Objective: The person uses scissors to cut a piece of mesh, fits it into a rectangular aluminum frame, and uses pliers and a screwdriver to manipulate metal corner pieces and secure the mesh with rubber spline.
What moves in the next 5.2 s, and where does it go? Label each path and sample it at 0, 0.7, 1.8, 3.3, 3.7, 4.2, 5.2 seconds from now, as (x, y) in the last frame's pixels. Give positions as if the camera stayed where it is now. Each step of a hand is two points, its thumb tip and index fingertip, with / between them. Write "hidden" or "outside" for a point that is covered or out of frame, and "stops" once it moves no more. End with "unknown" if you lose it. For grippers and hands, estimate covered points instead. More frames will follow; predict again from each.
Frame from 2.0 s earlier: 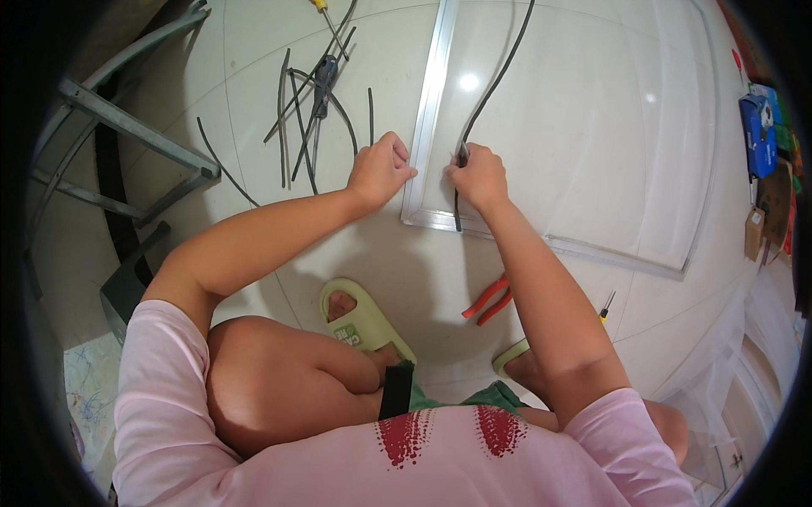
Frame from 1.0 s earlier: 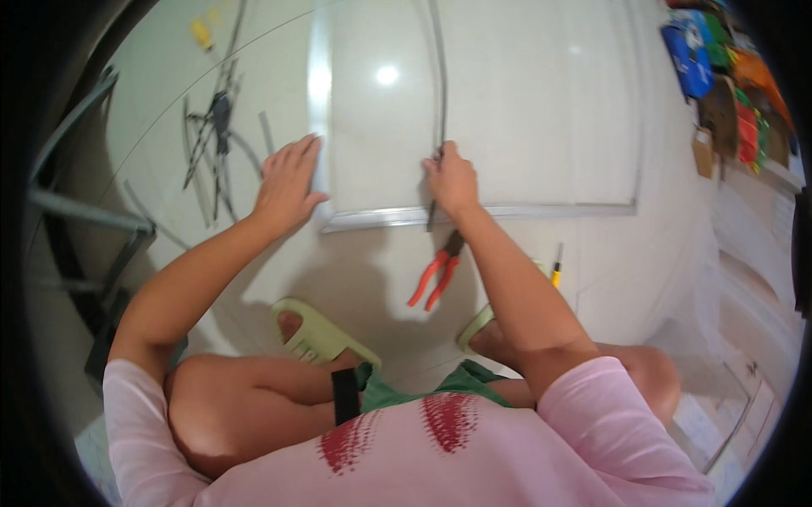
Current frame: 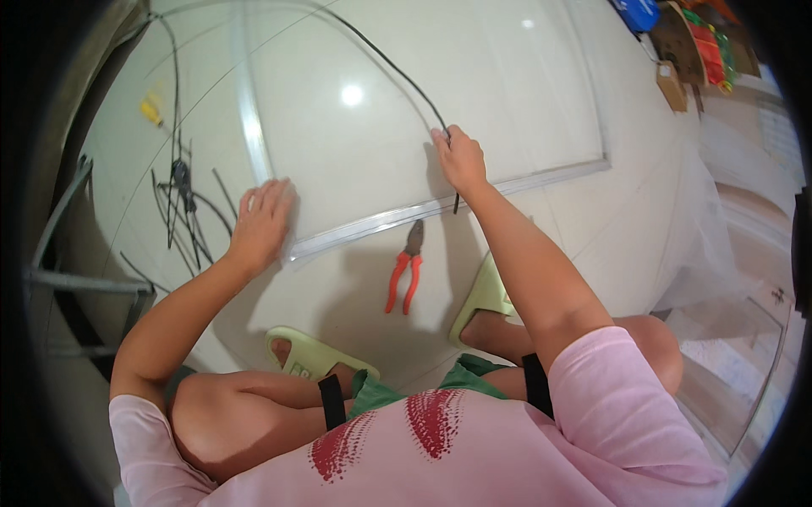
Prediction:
translucent white mesh sheet: (425, 101) (477, 71) (420, 91) (403, 8) (408, 16) (426, 29) outside
long black rubber spline: (368, 42) (492, 5) (383, 33) outside outside outside outside
left hand: (289, 225)/(292, 187) (512, 179)/(523, 144) (285, 160)/(261, 164) (287, 184)/(290, 181) stops
right hand: (436, 143)/(448, 147) (558, 133)/(569, 137) (317, 182)/(338, 190) (273, 185)/(298, 173) (282, 219)/(301, 194) (289, 171)/(299, 167) (674, 65)/(682, 61)

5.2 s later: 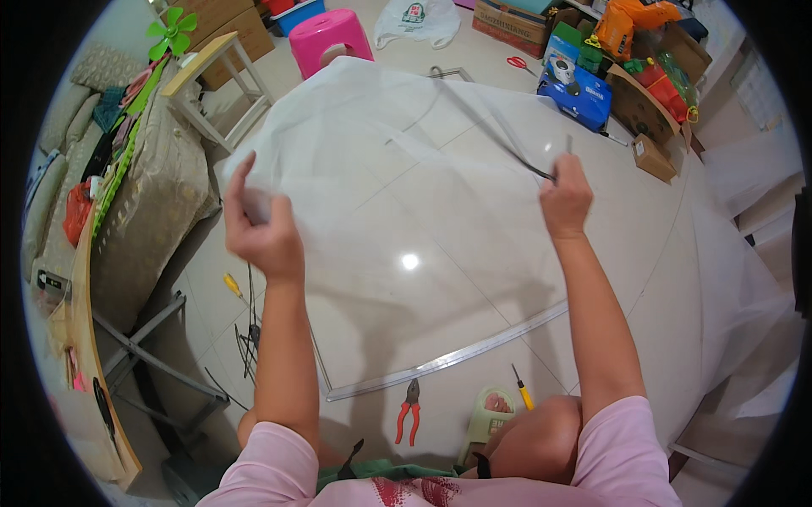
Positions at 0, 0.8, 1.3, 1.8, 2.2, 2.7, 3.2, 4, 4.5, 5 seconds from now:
translucent white mesh sheet: (400, 171) (380, 253) (402, 244) (396, 226) (383, 232) (390, 228) (383, 266) (396, 253) (393, 225) (398, 220)
long black rubber spline: (488, 129) (458, 193) (444, 220) (452, 214) (443, 214) (429, 210) (381, 212) (402, 168) (376, 159) (381, 147)
left hand: (294, 200)/(270, 165) (319, 347)/(297, 342) (338, 301)/(341, 297) (379, 285)/(377, 287) (310, 292)/(306, 289) (334, 302)/(333, 269) (308, 347)/(299, 346) (315, 326)/(307, 311) (308, 278)/(290, 271) (315, 261)/(307, 250)
right hand: (557, 179)/(558, 172) (448, 140)/(439, 147) (389, 316)/(402, 295) (392, 320)/(400, 290) (396, 315)/(408, 278) (388, 316)/(393, 279) (381, 309)/(382, 276) (430, 270)/(442, 258) (412, 263)/(422, 255) (415, 261)/(424, 253)

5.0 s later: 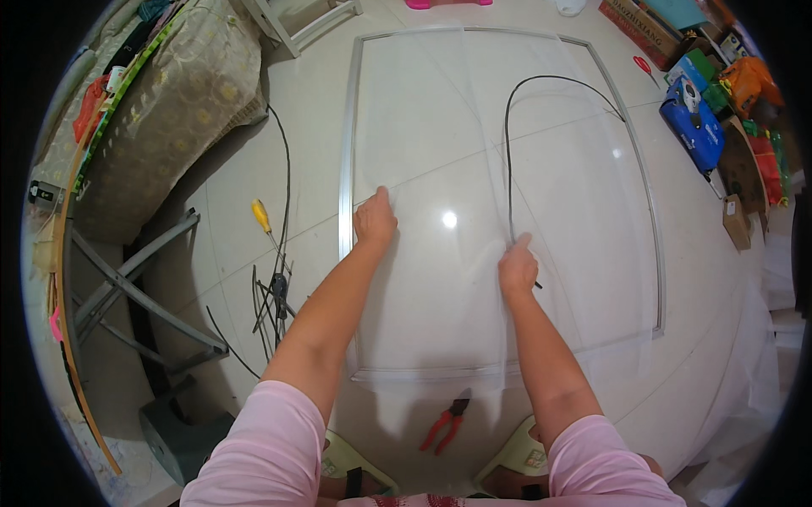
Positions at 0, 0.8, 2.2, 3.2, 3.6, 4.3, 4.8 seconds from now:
translucent white mesh sheet: (507, 196) (489, 200) (449, 278) (463, 279) (442, 287) (437, 299) (442, 300)
long black rubber spline: (510, 101) (511, 86) (471, 185) (445, 210) (421, 217) (397, 240) (386, 249)
left hand: (387, 213)/(380, 197) (346, 224)/(333, 189) (345, 357)/(337, 348) (374, 357)/(365, 352) (345, 328)/(340, 319) (344, 333)/(342, 339) (353, 346)/(344, 345)
right hand: (509, 250)/(522, 244) (497, 213)/(516, 201) (447, 319)/(467, 310) (407, 333)/(407, 339) (391, 334)/(389, 333) (401, 377)/(409, 352) (413, 378)/(411, 367)

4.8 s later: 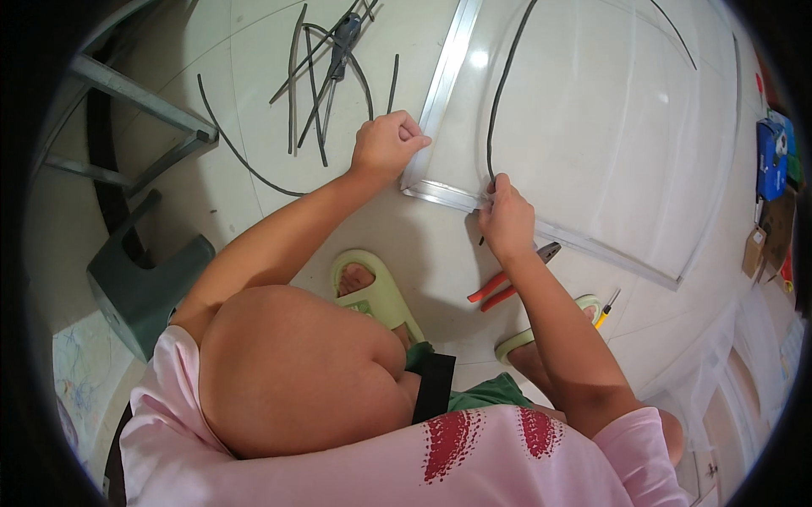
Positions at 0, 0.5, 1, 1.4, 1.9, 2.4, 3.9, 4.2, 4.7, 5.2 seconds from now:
translucent white mesh sheet: (577, 127) (572, 128) (599, 137) (606, 119) (626, 127) (628, 129) (595, 121) (583, 126) (587, 109) (588, 114)
long black rubber spline: (518, 38) (515, 38) (572, 94) (678, 136) (690, 151) (686, 161) (555, 56) (558, 59) (563, 24) (565, 27)
purple-handled screwdriver: hidden hidden hidden hidden hidden hidden (498, 162) (512, 163) (515, 164) (531, 165)
left hand: (425, 143)/(410, 140) (422, 155)/(408, 150) (414, 152)/(417, 150) (575, 214)/(586, 210) (570, 206)/(577, 202) (571, 219)/(571, 213) (500, 71)/(494, 57) (448, 75)/(450, 67) (451, 60)/(458, 42) (450, 66)/(450, 59)
right hand: (490, 208)/(496, 192) (491, 215)/(496, 193) (531, 209)/(539, 205) (638, 210)/(649, 210) (645, 216)/(648, 224) (646, 253)/(648, 261) (479, 170)/(513, 158) (496, 170)/(518, 165) (497, 169)/(517, 162) (517, 167)/(524, 166)

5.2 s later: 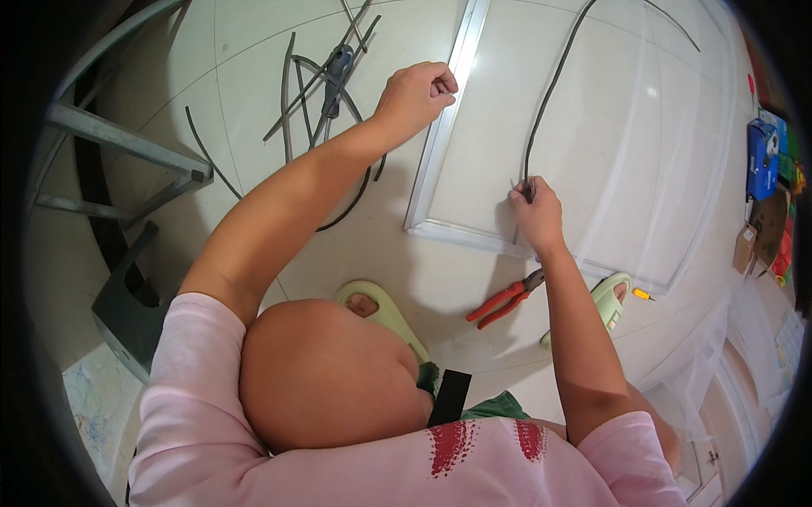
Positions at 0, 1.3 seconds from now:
translucent white mesh sheet: (584, 146) (590, 163)
long black rubber spline: (565, 53) (606, 118)
left hand: (450, 99)/(450, 91) (434, 121)/(424, 93)
right hand: (513, 195)/(520, 193) (578, 196)/(583, 195)

